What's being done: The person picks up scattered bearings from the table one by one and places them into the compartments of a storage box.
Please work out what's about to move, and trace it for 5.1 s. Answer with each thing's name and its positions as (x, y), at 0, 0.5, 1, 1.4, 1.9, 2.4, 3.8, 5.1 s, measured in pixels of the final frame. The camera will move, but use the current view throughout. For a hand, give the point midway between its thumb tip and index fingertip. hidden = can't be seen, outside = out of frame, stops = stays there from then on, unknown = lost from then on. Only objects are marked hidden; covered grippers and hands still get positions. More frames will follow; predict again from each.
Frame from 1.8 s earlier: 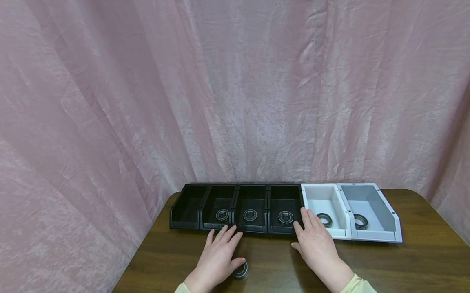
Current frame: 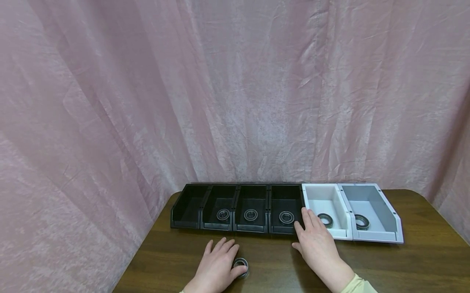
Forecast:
metal ball bearing: (240, 267) (240, 267) (240, 267) (240, 267) (240, 266) (240, 266) (233, 247) (230, 240)
left hand: (242, 257) (243, 266) (241, 268) unknown

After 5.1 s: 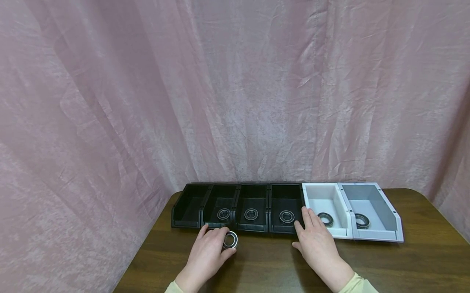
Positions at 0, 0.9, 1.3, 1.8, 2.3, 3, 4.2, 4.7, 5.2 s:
metal ball bearing: (230, 239) (214, 220) (210, 217) (208, 216) (207, 216) (206, 216) (209, 212) (200, 208) (193, 206)
left hand: (230, 241) (213, 220) (210, 217) (208, 216) (207, 216) (206, 216) (208, 213) (199, 208) (191, 205)

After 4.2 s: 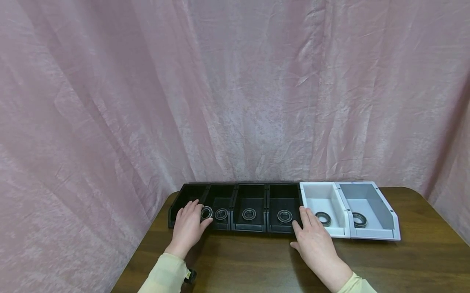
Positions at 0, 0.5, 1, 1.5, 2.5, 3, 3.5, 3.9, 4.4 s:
metal ball bearing: (206, 212) (197, 209) (190, 206) (188, 208) (192, 209) (192, 211) stops
left hand: (206, 213) (196, 208) (189, 205) (187, 207) (189, 210) (190, 211) (190, 214) (190, 216) unknown

